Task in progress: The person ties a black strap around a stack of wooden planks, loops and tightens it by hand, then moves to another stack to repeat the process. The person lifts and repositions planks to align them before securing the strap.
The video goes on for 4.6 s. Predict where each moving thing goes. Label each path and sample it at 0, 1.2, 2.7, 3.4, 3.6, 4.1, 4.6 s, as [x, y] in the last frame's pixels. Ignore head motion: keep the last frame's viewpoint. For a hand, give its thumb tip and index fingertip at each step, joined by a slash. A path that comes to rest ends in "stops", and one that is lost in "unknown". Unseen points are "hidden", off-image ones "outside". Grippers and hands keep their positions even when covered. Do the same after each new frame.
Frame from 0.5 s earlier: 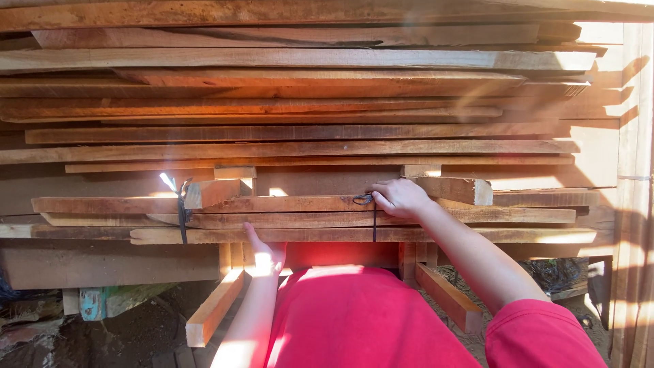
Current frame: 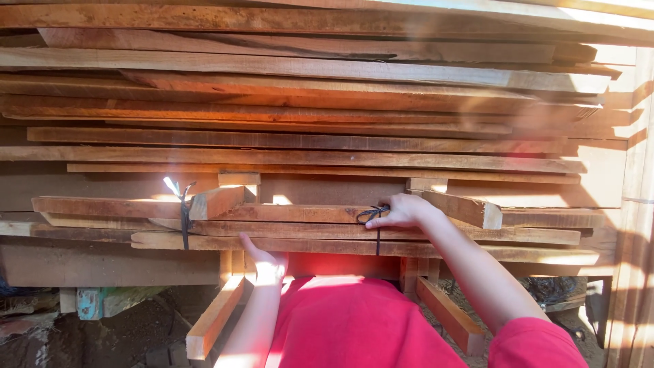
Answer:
bundle of wooden planks tied with black straps: [310, 228] [376, 294] outside outside outside outside outside
left hand: [240, 229]/[248, 237] [247, 317]/[259, 262] outside outside outside outside outside
right hand: [367, 228]/[381, 213] [477, 316]/[483, 276] [650, 363]/[596, 344] outside/[624, 293] outside/[644, 294] outside outside

